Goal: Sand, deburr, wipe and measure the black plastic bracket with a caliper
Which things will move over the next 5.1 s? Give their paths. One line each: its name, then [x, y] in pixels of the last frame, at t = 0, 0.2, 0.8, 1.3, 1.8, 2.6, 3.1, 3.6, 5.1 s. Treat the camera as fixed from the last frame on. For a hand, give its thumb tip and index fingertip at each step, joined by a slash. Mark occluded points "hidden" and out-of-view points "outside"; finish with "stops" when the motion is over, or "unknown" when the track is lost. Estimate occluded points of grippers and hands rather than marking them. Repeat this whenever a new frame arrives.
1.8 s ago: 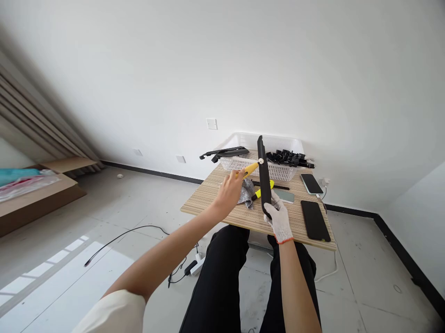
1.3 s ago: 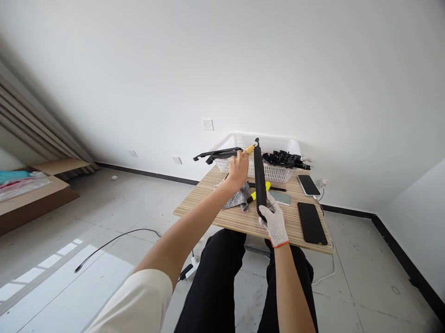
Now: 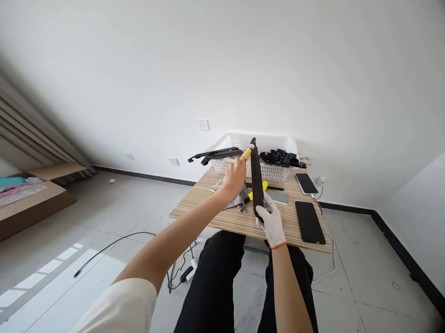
yellow rotary tool: [243, 158] [242, 166] [238, 197] [235, 208] [224, 196] [234, 175] [241, 150] [243, 154] [241, 226]
left hand: [238, 170]/[244, 159] [234, 179]/[241, 168] [224, 213]/[236, 198] [217, 227]/[234, 209] [212, 215]/[224, 200] [227, 189]/[237, 177] [240, 159]/[244, 153] [242, 164]/[246, 158] [227, 251]/[245, 227]

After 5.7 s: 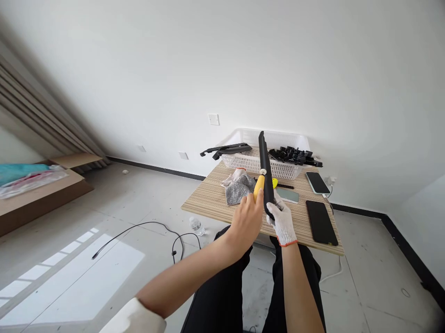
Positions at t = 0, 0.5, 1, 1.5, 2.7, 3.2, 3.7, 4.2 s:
yellow rotary tool: [258, 189] [261, 158] [262, 142] [266, 142] [244, 156] [241, 176] [242, 198] [224, 188]
left hand: [254, 206]/[264, 187] [260, 169]/[262, 162] [261, 147]/[262, 142] [263, 149]/[264, 140] [240, 163]/[245, 154] [237, 184]/[241, 173] [236, 207]/[241, 193] [221, 200]/[221, 187]
right hand: [267, 203]/[270, 190] [268, 203]/[269, 192] [269, 202]/[268, 192] [267, 203]/[267, 191] [269, 203]/[268, 192] [269, 203]/[269, 192] [268, 203]/[265, 197] [270, 203]/[267, 196]

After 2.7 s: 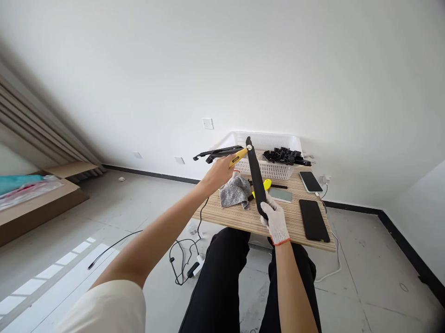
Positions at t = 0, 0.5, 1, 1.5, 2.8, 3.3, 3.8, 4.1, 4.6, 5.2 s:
yellow rotary tool: [236, 158] [233, 178] [234, 200] [216, 191] [203, 189] stops
grey cloth: [235, 191] [235, 191] [235, 191] [235, 191] [234, 186] [251, 201] [252, 189] [250, 172] [242, 151] [241, 145]
left hand: [232, 166]/[237, 156] [229, 186]/[233, 175] [227, 208]/[233, 195] [213, 202]/[213, 190] [221, 172]/[221, 179] [270, 223]/[274, 215] [269, 207]/[272, 192] [264, 183]/[267, 175] [259, 154]/[258, 148] [259, 143]/[254, 141]

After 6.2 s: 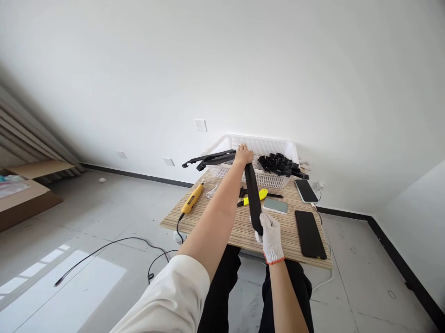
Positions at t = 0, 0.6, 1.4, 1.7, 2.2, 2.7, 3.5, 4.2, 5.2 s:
long black plastic bracket: [252, 188] [252, 188] [255, 189] [255, 179] [252, 187] [251, 190] [250, 189] [247, 196] [240, 192]
grey cloth: [238, 155] [239, 156] [247, 161] [251, 188] [244, 205] [242, 193] [240, 192] [234, 167] [224, 162]
left hand: [251, 151]/[244, 144] [253, 158]/[246, 147] [245, 181]/[258, 162] [244, 219]/[267, 207] [252, 188]/[252, 174] [254, 166]/[251, 154] [252, 163]/[251, 151] [251, 157]/[247, 142] [245, 145]/[241, 142]
right hand: [259, 213]/[253, 213] [258, 213]/[254, 214] [259, 212]/[255, 210] [262, 211]/[257, 207] [258, 214]/[252, 210] [257, 212]/[252, 211] [257, 213]/[252, 210] [249, 212]/[247, 211] [241, 218]/[235, 222]

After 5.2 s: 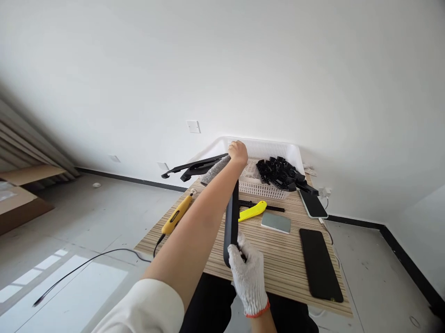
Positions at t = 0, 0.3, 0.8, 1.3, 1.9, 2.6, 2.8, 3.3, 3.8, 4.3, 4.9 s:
long black plastic bracket: [233, 207] [220, 204] [194, 246] hidden hidden outside [241, 288] [244, 247] [244, 249] [242, 242] [229, 250]
grey cloth: [217, 169] [218, 160] [173, 188] outside outside [247, 201] [252, 182] [242, 197] [235, 208] [230, 217] [231, 218]
left hand: [240, 149]/[237, 145] [227, 113]/[226, 125] [204, 100]/[183, 122] unknown
right hand: [232, 245]/[225, 251] [214, 269]/[218, 249] outside/[202, 318] unknown

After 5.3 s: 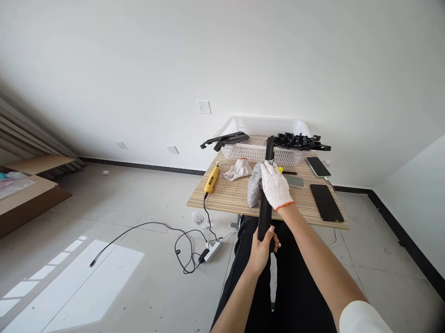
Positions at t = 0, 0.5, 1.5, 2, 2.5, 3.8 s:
long black plastic bracket: [266, 196] [265, 180] [265, 186] [258, 179] [264, 181] hidden
grey cloth: [255, 185] [248, 194] [243, 209] [254, 209] [254, 216] [250, 196]
left hand: [274, 224]/[275, 235] [273, 224]/[273, 227] [274, 232]/[268, 225] [271, 224]/[273, 237] [276, 234]/[272, 233] unknown
right hand: [265, 176]/[261, 164] [257, 192]/[255, 178] [257, 209]/[252, 194] [268, 199]/[264, 190] [262, 213]/[258, 203] [255, 200]/[259, 188]

